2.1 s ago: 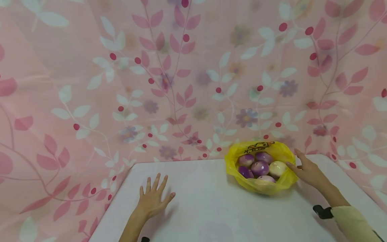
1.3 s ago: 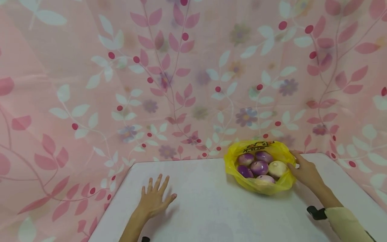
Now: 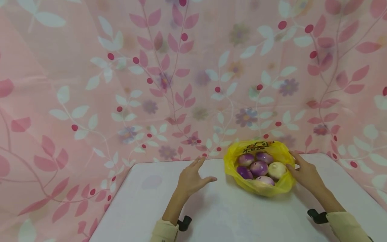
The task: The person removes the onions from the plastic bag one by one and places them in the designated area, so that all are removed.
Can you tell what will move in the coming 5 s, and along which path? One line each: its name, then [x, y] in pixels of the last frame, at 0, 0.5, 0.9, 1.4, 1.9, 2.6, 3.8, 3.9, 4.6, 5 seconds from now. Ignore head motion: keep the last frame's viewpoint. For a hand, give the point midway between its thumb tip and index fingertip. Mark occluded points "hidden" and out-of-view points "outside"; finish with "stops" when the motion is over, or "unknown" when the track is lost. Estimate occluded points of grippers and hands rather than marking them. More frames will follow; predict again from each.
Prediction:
dark purple onion: [244, 173] [244, 173] [244, 173] [244, 173] [244, 173] [245, 174] [239, 167] [236, 166] [211, 162] [198, 164]
left hand: [210, 168] [225, 166] [234, 166] [246, 165] [246, 169] [246, 176] [240, 170] [237, 170] [211, 163] [199, 165]

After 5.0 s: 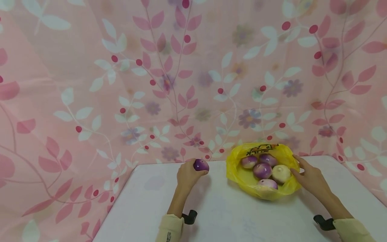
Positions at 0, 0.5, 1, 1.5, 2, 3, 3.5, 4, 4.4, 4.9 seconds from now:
dark purple onion: [201, 165] [192, 167] [190, 173] stops
left hand: [201, 167] [192, 167] [190, 173] [189, 173] [187, 171] [212, 165] [228, 168] [242, 173] [252, 176] [264, 181]

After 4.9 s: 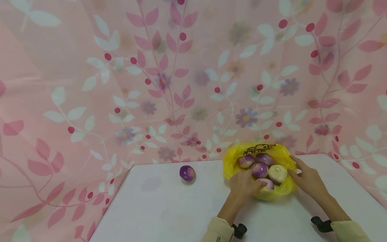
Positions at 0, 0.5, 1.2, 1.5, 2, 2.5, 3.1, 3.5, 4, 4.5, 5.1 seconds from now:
white and purple onion: [265, 185] [265, 185] [268, 185] [268, 185] [264, 179] [250, 169] [229, 162] [214, 159] [196, 157] [181, 156] [169, 162]
left hand: [261, 181] [267, 188] [268, 190] [269, 190] [265, 180] [251, 172] [229, 163] [213, 159] [195, 158] [180, 158] [169, 163]

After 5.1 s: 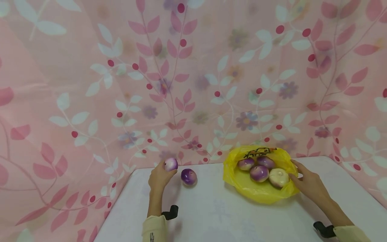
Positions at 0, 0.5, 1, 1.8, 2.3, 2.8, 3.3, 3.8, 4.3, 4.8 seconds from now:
white and purple onion: [171, 165] [170, 172] [171, 177] stops
left hand: [170, 166] [169, 173] [170, 178] [168, 173] [177, 165] [201, 164] [220, 165] [237, 168] [249, 168] [255, 173]

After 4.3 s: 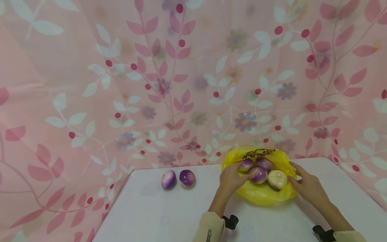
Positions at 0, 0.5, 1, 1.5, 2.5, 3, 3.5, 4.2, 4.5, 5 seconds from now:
light purple onion: [258, 175] [258, 175] [258, 175] [259, 174] [255, 174] [251, 171] [246, 168] [229, 161] [218, 161] [201, 161]
left hand: [248, 169] [254, 174] [256, 171] [260, 172] [257, 176] [253, 172] [247, 170] [231, 163] [219, 161] [203, 162]

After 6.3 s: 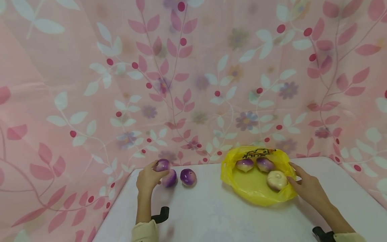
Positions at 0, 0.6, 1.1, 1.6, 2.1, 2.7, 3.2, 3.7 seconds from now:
light purple onion: [161, 166] [153, 172] [153, 177] stops
left hand: [161, 166] [152, 172] [151, 177] [151, 178] [151, 180] [150, 174] [159, 165] [180, 160]

